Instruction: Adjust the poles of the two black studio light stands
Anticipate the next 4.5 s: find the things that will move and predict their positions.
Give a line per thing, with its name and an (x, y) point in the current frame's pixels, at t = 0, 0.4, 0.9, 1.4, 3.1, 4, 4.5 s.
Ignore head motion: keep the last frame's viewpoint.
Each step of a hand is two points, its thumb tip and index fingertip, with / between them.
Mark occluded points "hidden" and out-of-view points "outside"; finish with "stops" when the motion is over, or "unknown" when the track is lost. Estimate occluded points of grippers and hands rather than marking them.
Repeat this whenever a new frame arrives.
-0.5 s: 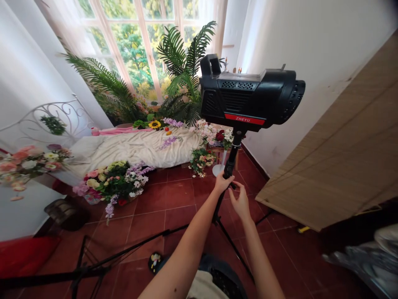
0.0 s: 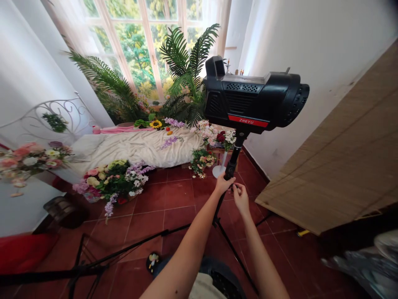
black light stand with ZHEYU studio light: (231, 166) (231, 167) (231, 167) (231, 167) (232, 166) (226, 174) (226, 174)
left hand: (235, 178)/(232, 178) (235, 179)/(232, 178) (237, 178)/(233, 177) (237, 178)/(233, 178) (238, 178)/(234, 178) (101, 275)/(98, 280) outside
right hand: (235, 186)/(235, 185) (233, 186)/(236, 184) (234, 191)/(234, 186) (234, 190)/(239, 186) (236, 184)/(236, 184) (221, 205)/(226, 201) (123, 227)/(134, 220)

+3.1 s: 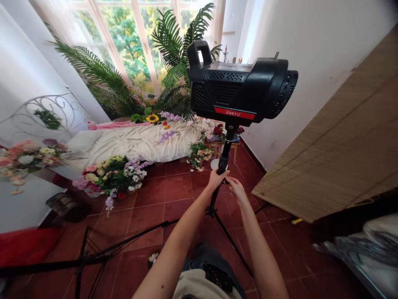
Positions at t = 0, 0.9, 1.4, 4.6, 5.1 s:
black light stand with ZHEYU studio light: (223, 160) (217, 168) (217, 168) hidden hidden
black light stand with dome reflector lamp: (28, 268) (28, 268) (28, 268) outside outside
left hand: (228, 172)/(226, 172) (99, 266)/(97, 271) outside outside outside
right hand: (226, 178)/(227, 178) (212, 198)/(217, 195) (117, 222)/(128, 215) outside outside

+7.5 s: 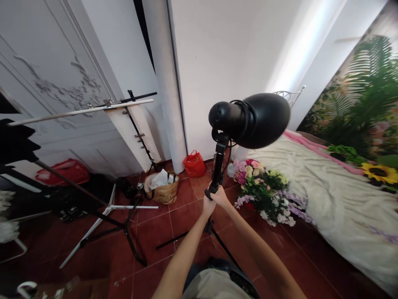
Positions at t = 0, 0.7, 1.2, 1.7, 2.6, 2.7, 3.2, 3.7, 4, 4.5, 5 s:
black light stand with dome reflector lamp: (216, 179) (218, 163) (219, 153) (217, 158) stops
right hand: (208, 192)/(209, 189) (210, 170)/(212, 167) (209, 156)/(213, 154) (224, 182)/(220, 171) (225, 191)/(219, 192) (224, 195)/(219, 192) (221, 192)/(221, 197) (218, 189)/(219, 192) (224, 199)/(221, 192) (222, 195)/(220, 195) (220, 196)/(221, 193)

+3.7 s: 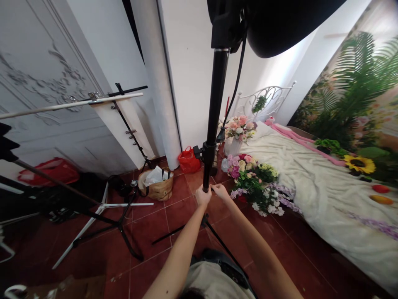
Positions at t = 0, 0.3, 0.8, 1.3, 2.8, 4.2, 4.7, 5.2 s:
black light stand with dome reflector lamp: (209, 152) (208, 152) (209, 153) (209, 152) (210, 152) outside hidden hidden
right hand: (210, 184)/(212, 187) (216, 193)/(213, 187) (215, 190)/(213, 190) (212, 190)/(213, 188) (213, 199)/(214, 206) unknown

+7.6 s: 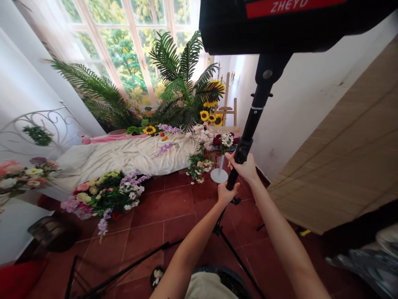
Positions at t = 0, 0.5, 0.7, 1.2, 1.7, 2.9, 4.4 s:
right hand: (227, 156)/(231, 163) (234, 173)/(238, 166) (241, 193)/(242, 196) (235, 203)/(233, 208) (238, 199)/(237, 206) (236, 202)/(238, 202) (238, 199)/(238, 210)

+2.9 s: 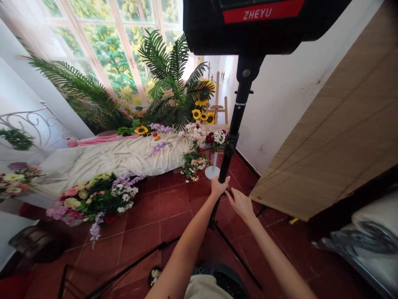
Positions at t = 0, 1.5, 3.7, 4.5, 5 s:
left hand: (229, 178)/(228, 185) (229, 179)/(228, 185) outside outside outside

